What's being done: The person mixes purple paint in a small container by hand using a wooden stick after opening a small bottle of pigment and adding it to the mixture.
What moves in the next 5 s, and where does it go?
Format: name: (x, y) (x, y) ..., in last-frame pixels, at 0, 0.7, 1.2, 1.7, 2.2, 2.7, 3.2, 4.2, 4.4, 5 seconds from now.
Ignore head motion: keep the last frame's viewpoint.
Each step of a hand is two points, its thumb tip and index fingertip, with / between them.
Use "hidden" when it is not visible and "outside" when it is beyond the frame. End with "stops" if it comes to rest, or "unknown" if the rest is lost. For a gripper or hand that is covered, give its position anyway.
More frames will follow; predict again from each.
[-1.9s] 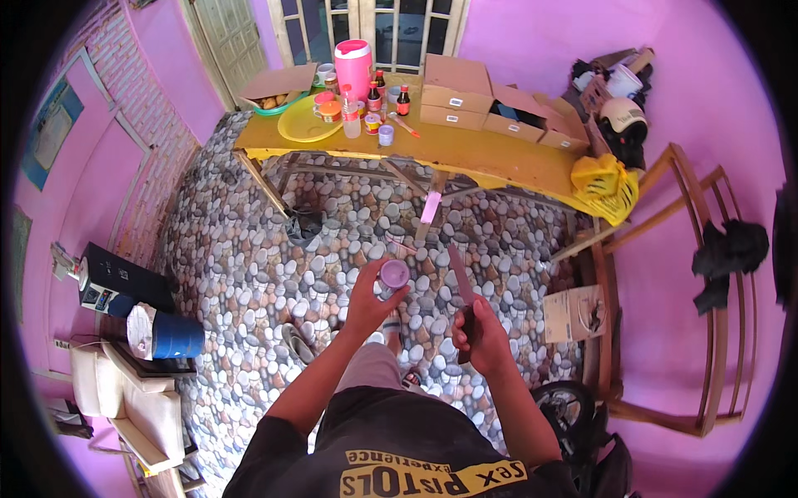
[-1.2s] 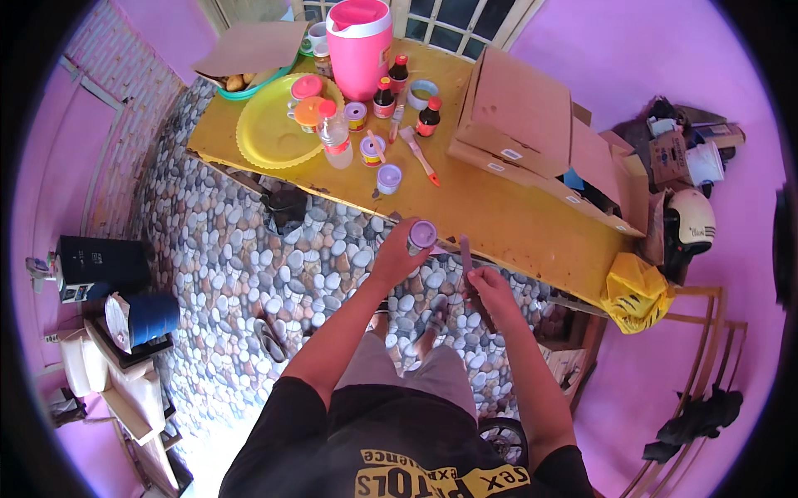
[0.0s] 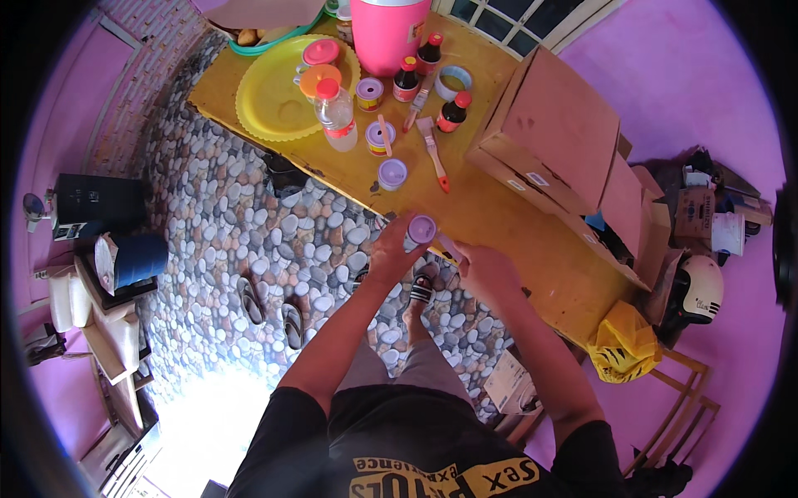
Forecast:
long flat metal blade: (469, 261) (466, 266) (469, 266) (479, 261) (473, 269) (465, 273) (479, 263) (472, 274) (485, 264) (483, 270)
right hand: (465, 265)/(458, 247) (466, 273)/(462, 253) (468, 270)/(465, 253) (460, 263)/(461, 253) (473, 270)/(466, 247) (465, 273)/(458, 258) (474, 268)/(466, 249) (469, 277)/(467, 253) (476, 273)/(471, 248) (472, 262)/(471, 268)

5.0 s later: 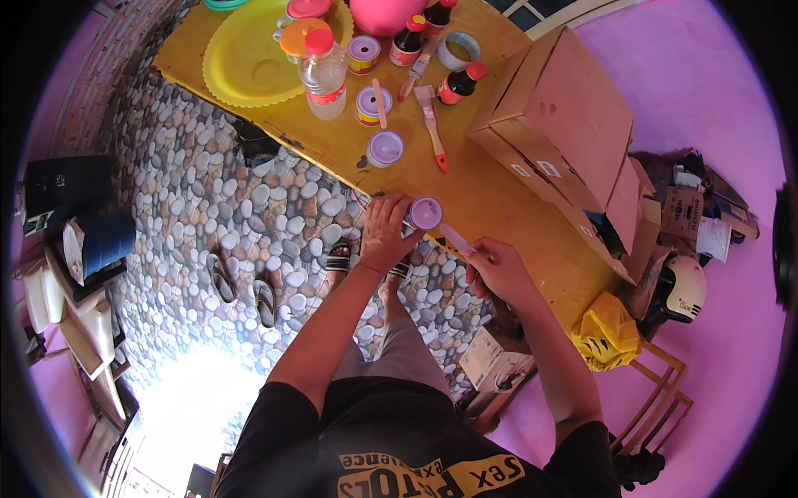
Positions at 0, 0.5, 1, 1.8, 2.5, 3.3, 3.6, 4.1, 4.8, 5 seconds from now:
long flat metal blade: (479, 260) (479, 261) (480, 260) (469, 269) (465, 266) (469, 270) (469, 269) (453, 268) (469, 268) (455, 271)
right hand: (467, 251)/(465, 257) (463, 249)/(463, 256) (466, 247)/(459, 252) (458, 250)/(450, 258) (459, 248)/(447, 252) (459, 249)/(450, 255) (460, 248)/(450, 253) (452, 251)/(438, 250) (460, 247)/(450, 253) (452, 251)/(438, 254)

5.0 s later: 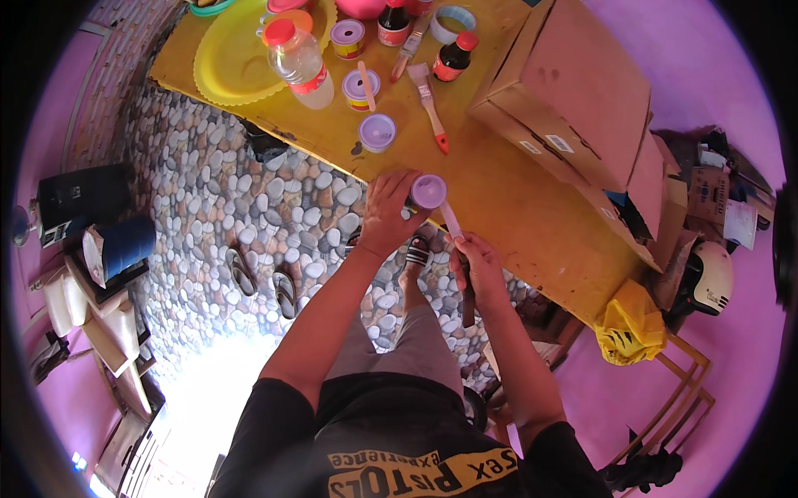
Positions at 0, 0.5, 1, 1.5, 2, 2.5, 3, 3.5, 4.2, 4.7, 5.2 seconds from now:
small can of purple paint: (425, 195) (427, 197) (426, 198) (428, 197) (429, 198) (427, 197) (427, 196) (429, 196) (429, 196) (429, 196) (418, 179)
round purple can lid: (429, 190) (429, 192) (430, 193) (431, 192) (431, 193) (430, 192) (431, 191) (431, 191) (431, 191) (431, 191) (419, 175)
long flat metal blade: (464, 259) (457, 257) (479, 258) (455, 257) (481, 256) (470, 260) (463, 256) (500, 231) (474, 138) stops
left hand: (429, 209)/(421, 172) (431, 210)/(419, 174) (430, 211)/(421, 173) (430, 210)/(421, 176) (430, 208)/(423, 170) (431, 208)/(423, 175) (433, 208)/(419, 175) (434, 217)/(409, 170) (406, 249)/(385, 214) (418, 214)/(397, 173) (418, 199)/(411, 157)
right hand: (460, 238)/(446, 241) (458, 238)/(443, 238) (468, 238)/(458, 242) (455, 239)/(439, 239) (468, 234)/(458, 238) (465, 235)/(451, 239) (463, 236)/(450, 235) (494, 213)/(494, 205) (479, 156)/(496, 133) (423, 203)/(451, 172) (416, 195)/(434, 158)

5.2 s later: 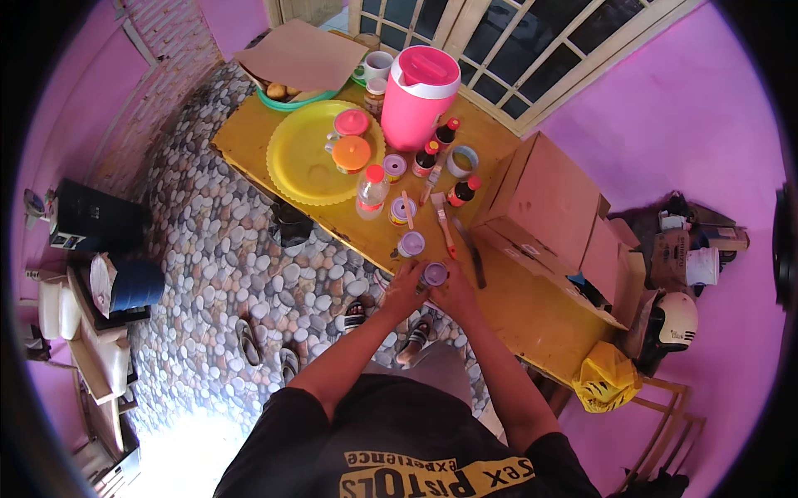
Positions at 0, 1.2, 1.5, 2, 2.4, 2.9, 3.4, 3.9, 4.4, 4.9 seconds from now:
round purple can lid: (435, 274) (433, 273) (435, 272) (442, 274) (444, 275) (452, 271) (429, 277) (393, 266) (374, 267) (399, 252)
flat wooden stick: (408, 210) (408, 210) (408, 210) (408, 210) (408, 210) (408, 210) (408, 210) (408, 210) (405, 208) (434, 243)
left hand: (429, 291)/(425, 260) (424, 282)/(420, 266) (428, 271)/(424, 265) (434, 272)/(431, 266) (425, 299)/(439, 286) (411, 292)/(412, 282) (408, 280)/(419, 282) (376, 274)/(385, 276) (358, 276)/(366, 273) (380, 259)/(388, 259)
right hand: (428, 288)/(442, 261) (428, 284)/(440, 267) (429, 280)/(439, 266) (450, 279)/(457, 272) (459, 281)/(450, 283) (463, 283)/(457, 283) (443, 287)/(437, 288) (431, 241)/(435, 245) (408, 221)/(420, 220) (443, 260)/(444, 254)

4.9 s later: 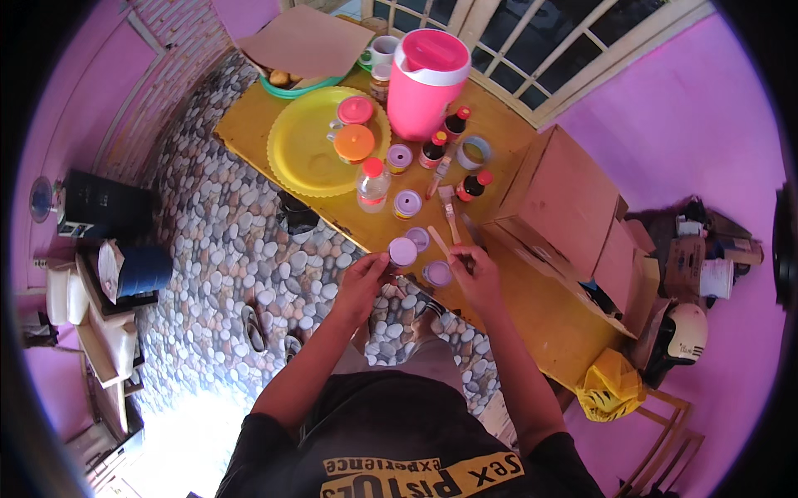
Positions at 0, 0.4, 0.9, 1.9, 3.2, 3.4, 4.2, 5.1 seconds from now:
round purple can lid: (401, 251) (433, 258) (438, 258) (438, 257) (433, 263) (420, 258) (418, 263) (419, 268)
flat wooden stick: (440, 243) (464, 259) (469, 260) (453, 269) (456, 269) (451, 282) stops
left hand: (383, 256)/(393, 255) (413, 256)/(421, 259) (421, 256)/(427, 257) (423, 254)/(430, 258) (425, 265)/(427, 268) (410, 259)/(414, 263) (407, 262)/(412, 267) (406, 266)/(412, 271)
right hand: (450, 259)/(451, 253) (472, 275)/(471, 269) (474, 277)/(474, 271) (457, 288)/(458, 283) (456, 289)/(451, 286) (452, 298)/(452, 295) stops

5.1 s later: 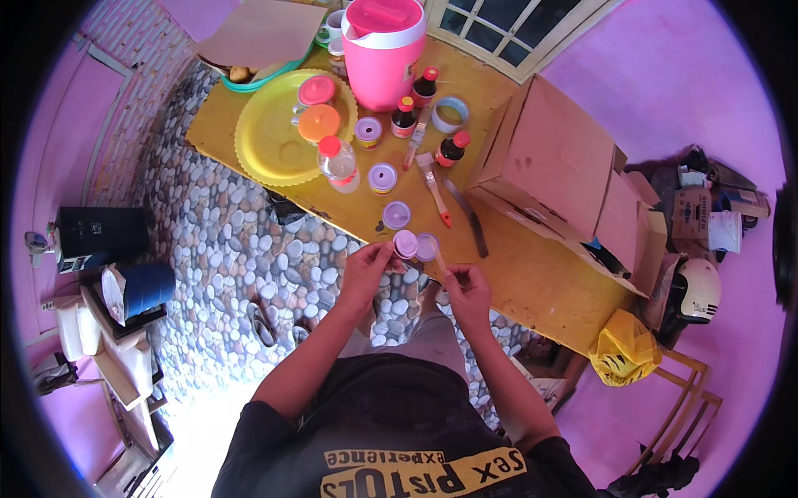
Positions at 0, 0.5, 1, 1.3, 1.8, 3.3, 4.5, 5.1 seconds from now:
round purple can lid: (405, 244) (418, 247) (419, 245) (418, 245) (418, 243) (420, 254) stops
left hand: (391, 244)/(399, 248) (403, 248)/(411, 251) (403, 246)/(412, 251) (403, 245)/(412, 250) (405, 247)/(411, 247) (415, 257)/(415, 253) (403, 240)/(413, 246) (406, 241)/(416, 247)

